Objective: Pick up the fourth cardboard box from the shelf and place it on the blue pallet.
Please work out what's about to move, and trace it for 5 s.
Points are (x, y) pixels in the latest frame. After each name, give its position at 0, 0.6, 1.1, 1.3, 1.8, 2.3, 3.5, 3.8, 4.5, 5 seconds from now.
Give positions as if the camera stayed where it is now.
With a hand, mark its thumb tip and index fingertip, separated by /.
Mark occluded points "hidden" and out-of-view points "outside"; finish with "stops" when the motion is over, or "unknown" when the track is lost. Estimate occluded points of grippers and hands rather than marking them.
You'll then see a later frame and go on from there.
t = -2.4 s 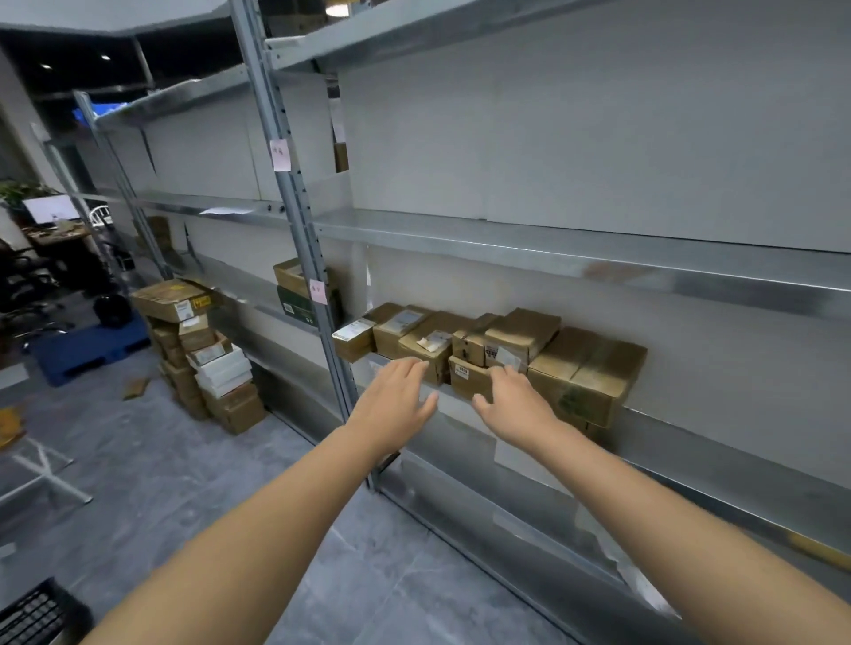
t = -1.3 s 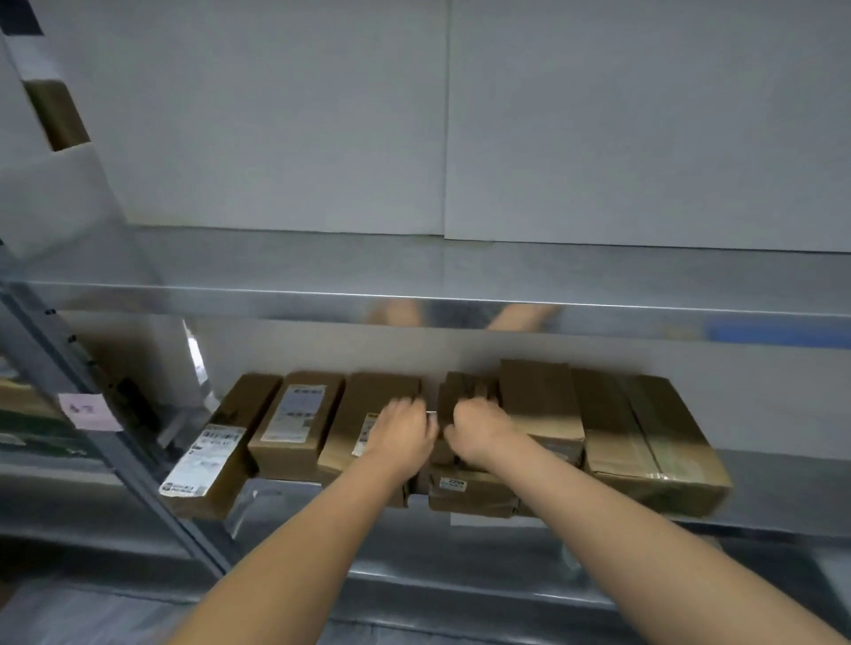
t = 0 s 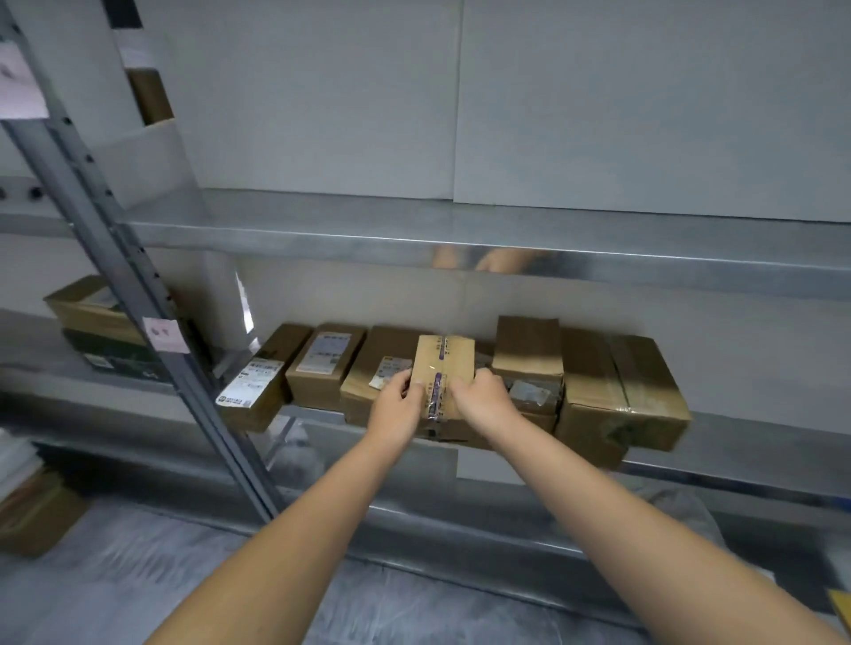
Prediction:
small cardboard box with purple printed tape: (443, 376) (510, 492) (527, 482) (529, 479) (521, 496) (575, 433) hidden hidden outside outside
left hand: (419, 380)/(426, 372) (461, 468)/(471, 449) (514, 456)/(489, 449) (495, 455)/(504, 452) (478, 468)/(477, 442) (539, 415)/(542, 391) outside unknown
right hand: (454, 379)/(462, 382) (524, 462)/(518, 443) (545, 449)/(530, 444) (536, 442)/(512, 451) (535, 459)/(536, 438) (595, 412)/(604, 393) unknown

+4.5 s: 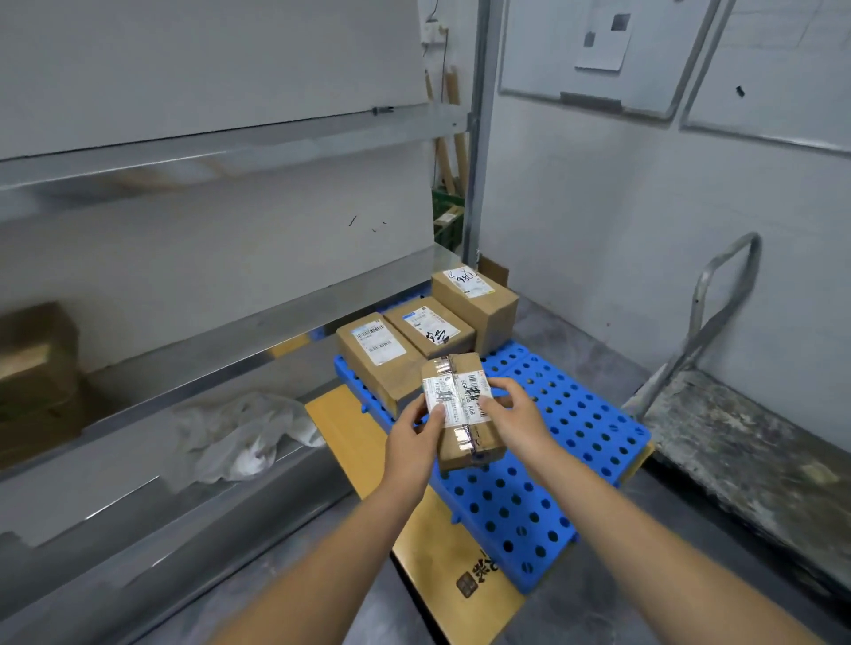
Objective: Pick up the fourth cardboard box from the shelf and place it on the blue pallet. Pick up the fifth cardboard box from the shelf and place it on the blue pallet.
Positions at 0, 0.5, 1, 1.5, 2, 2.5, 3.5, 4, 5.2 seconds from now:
small cardboard box with purple printed tape: (461, 408) (432, 361) (439, 393) (454, 425) (444, 426) (434, 426) stops
left hand: (440, 406)/(440, 391) (415, 358)/(412, 348) (429, 391)/(421, 382) (449, 423)/(443, 418) (437, 426)/(437, 417) (408, 412)/(381, 412) outside outside outside
right hand: (483, 395)/(480, 381) (450, 345)/(448, 334) (446, 368)/(449, 366) (461, 404)/(463, 400) (457, 408)/(454, 402) (417, 384)/(406, 378) outside outside outside

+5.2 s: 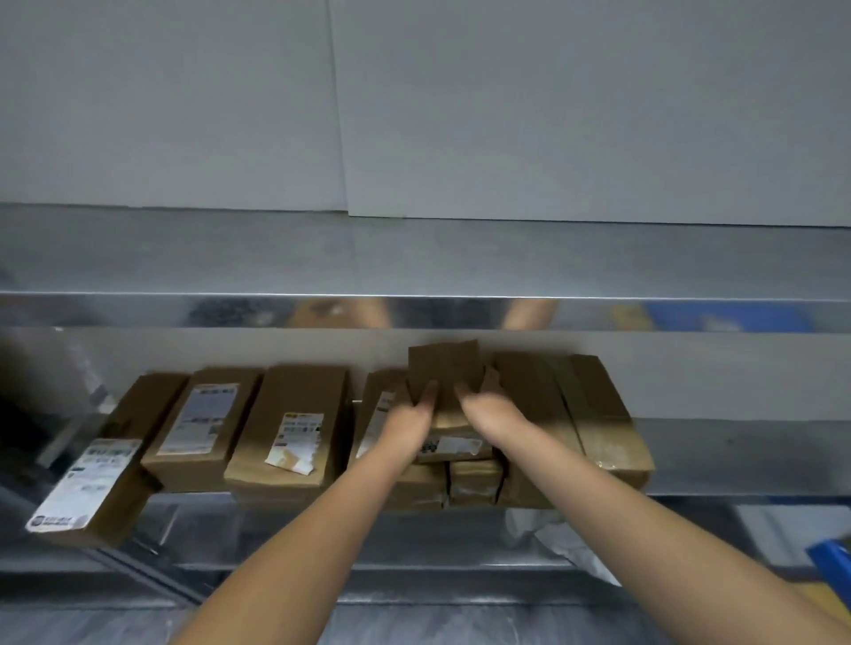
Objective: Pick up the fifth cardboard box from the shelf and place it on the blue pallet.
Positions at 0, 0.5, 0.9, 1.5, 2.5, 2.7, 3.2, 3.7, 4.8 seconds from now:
small cardboard box with handwriting and pale label: (448, 395) (451, 403) (490, 523) outside outside outside outside hidden hidden
left hand: (434, 380)/(420, 382) (431, 387)/(412, 386) (447, 503)/(401, 476) outside/(519, 644) outside outside/(639, 641) outside outside outside
right hand: (457, 380)/(488, 368) (466, 383)/(479, 385) (544, 465)/(539, 457) outside/(637, 617) outside/(717, 633) outside outside unknown

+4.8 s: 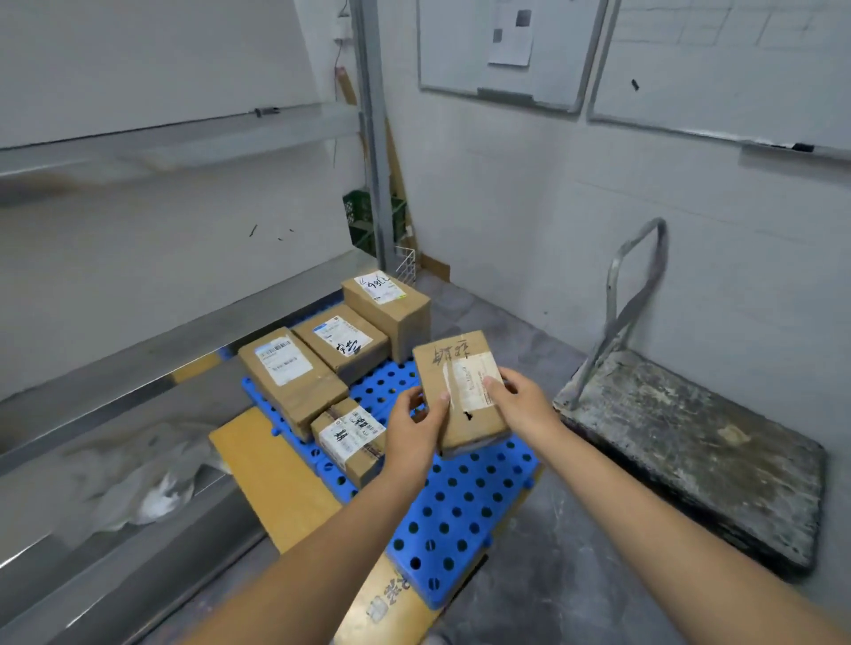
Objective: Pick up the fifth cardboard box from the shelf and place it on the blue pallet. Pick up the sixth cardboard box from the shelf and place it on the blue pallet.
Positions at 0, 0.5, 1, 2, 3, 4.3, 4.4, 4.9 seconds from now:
small cardboard box with handwriting and pale label: (461, 391) (402, 363) (387, 378) (371, 379) stops
left hand: (443, 393)/(430, 384) (389, 365)/(384, 365) (378, 391)/(367, 394) (276, 369)/(255, 360) outside outside outside outside
right hand: (488, 376)/(481, 369) (418, 346)/(414, 347) (398, 363)/(395, 365) (293, 332)/(277, 316) outside outside outside outside

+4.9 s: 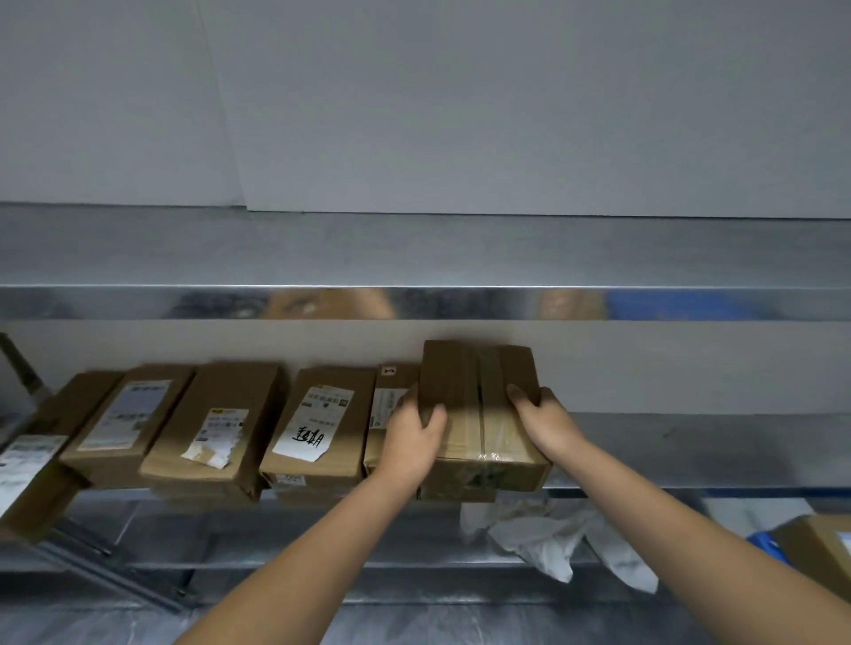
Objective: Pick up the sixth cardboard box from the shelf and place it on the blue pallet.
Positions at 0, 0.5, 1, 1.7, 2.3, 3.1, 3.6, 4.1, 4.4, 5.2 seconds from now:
wide taped cardboard box with green print: (481, 415) (515, 516) outside outside outside outside hidden hidden outside outside
left hand: (441, 405)/(436, 387) (476, 534)/(441, 485) outside outside outside outside unknown
right hand: (510, 382)/(528, 390) (576, 488)/(583, 486) outside/(639, 632) outside outside outside unknown

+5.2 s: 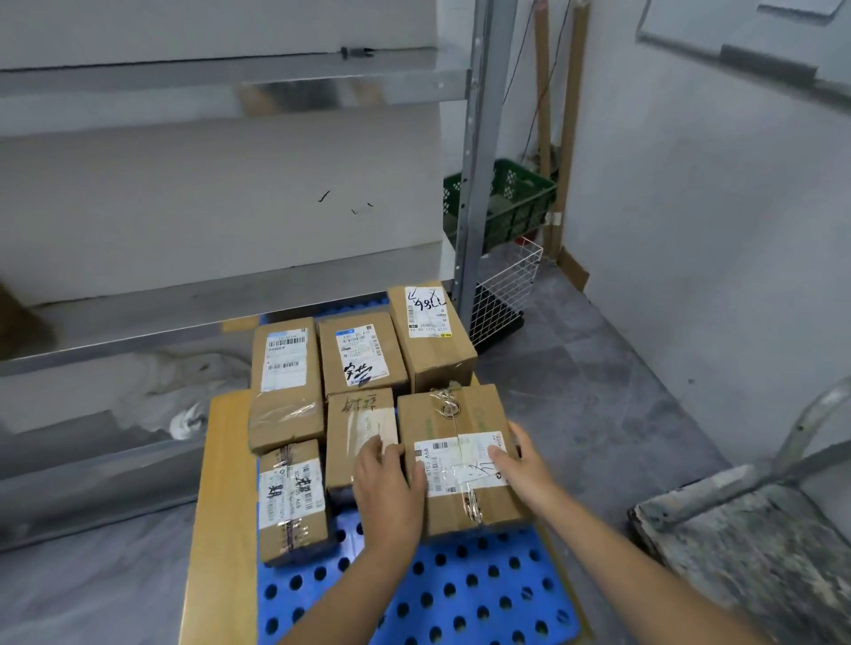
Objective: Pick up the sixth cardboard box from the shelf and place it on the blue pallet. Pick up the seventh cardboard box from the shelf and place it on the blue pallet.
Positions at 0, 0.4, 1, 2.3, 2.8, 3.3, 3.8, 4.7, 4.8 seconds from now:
left hand: (416, 458)/(403, 446) (420, 464)/(406, 438) (342, 419)/(326, 397) outside outside outside outside outside outside
right hand: (490, 448)/(498, 421) (485, 437)/(493, 412) (381, 400)/(372, 371) outside outside outside outside outside outside

